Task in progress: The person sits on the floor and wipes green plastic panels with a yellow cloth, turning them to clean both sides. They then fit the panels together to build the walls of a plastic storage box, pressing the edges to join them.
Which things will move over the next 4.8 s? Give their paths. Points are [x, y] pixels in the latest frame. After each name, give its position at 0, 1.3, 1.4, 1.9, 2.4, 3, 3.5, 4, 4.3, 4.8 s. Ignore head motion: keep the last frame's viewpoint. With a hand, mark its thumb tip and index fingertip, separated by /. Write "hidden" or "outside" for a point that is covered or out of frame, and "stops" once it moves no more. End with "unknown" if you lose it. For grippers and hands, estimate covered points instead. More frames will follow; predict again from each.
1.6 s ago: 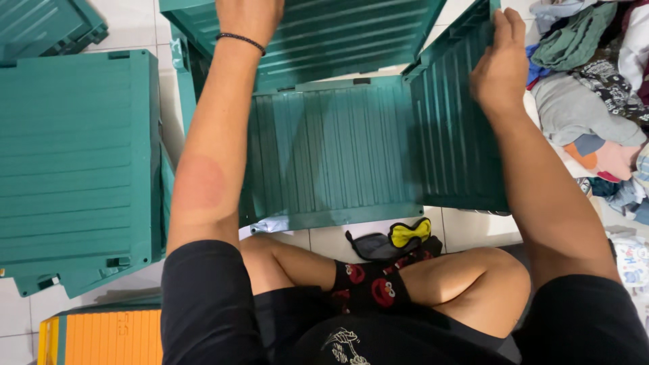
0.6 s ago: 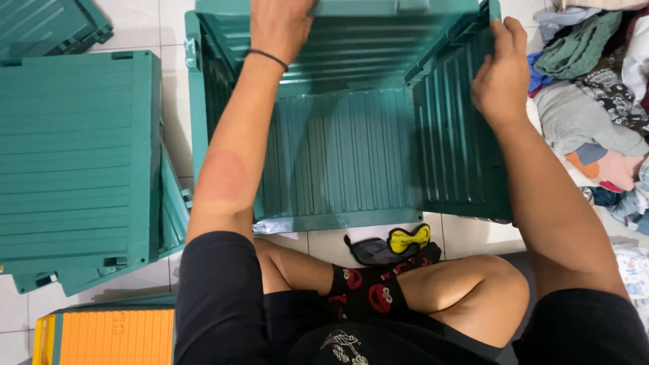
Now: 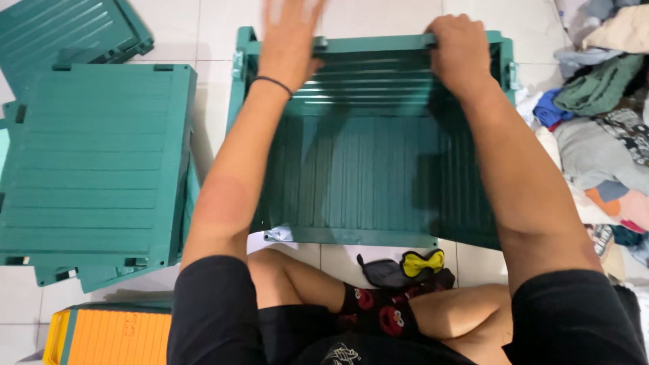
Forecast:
green plastic storage box: [365, 147] [370, 146] [369, 146] [369, 146] [369, 145] [375, 155] stops
left hand: [315, 60]/[313, 5] [255, 54]/[256, 25] [263, 54]/[258, 24] [255, 53]/[252, 30] [246, 63]/[261, 19] [274, 57]/[270, 43] [266, 61]/[277, 38] [262, 47]/[269, 33] [255, 45]/[266, 32] [261, 53]/[266, 27]
right hand: [434, 53]/[432, 35] [451, 40]/[445, 33] [450, 39]/[444, 31] [454, 32]/[452, 19] [462, 41]/[460, 26] [348, 112]/[346, 107] [323, 114]/[317, 103] [324, 120]/[315, 105] [319, 116]/[318, 111] [365, 125]/[361, 108]

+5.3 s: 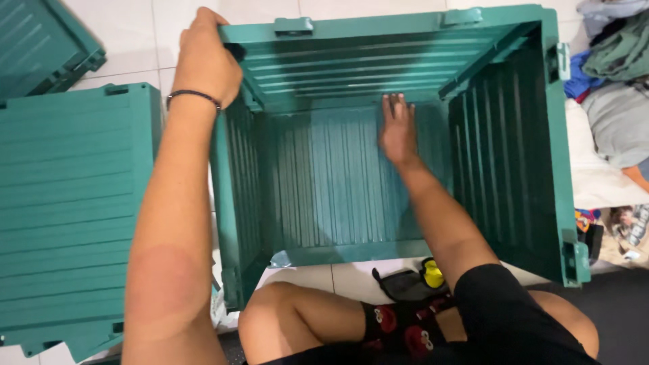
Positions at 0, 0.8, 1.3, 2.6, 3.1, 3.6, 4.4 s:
left hand: [218, 53]/[220, 25] [231, 56]/[236, 28] [236, 55]/[241, 23] [242, 58]/[224, 22] [241, 62]/[231, 18] [239, 64]/[228, 20] [246, 53]/[237, 18]
right hand: [386, 122]/[385, 90] [335, 127]/[324, 98] [317, 114]/[314, 108] [251, 41]/[241, 23] [257, 44]/[242, 28] [239, 35]/[245, 26] [248, 17]/[249, 8]

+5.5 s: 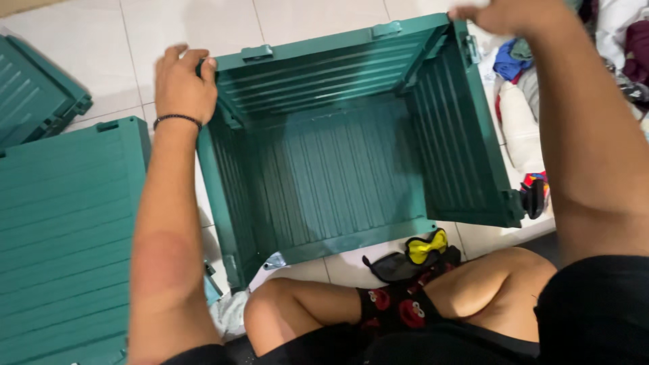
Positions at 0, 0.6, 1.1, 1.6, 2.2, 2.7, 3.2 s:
green plastic storage box: [340, 152] [327, 157] [341, 154] [335, 139] [338, 137] [345, 115] [350, 101]
left hand: [210, 61]/[207, 54] [406, 35]/[403, 24] [351, 113]/[328, 73] [243, 246]/[204, 233] [249, 210]/[231, 201] [253, 211]/[227, 203] [189, 276]/[188, 271]

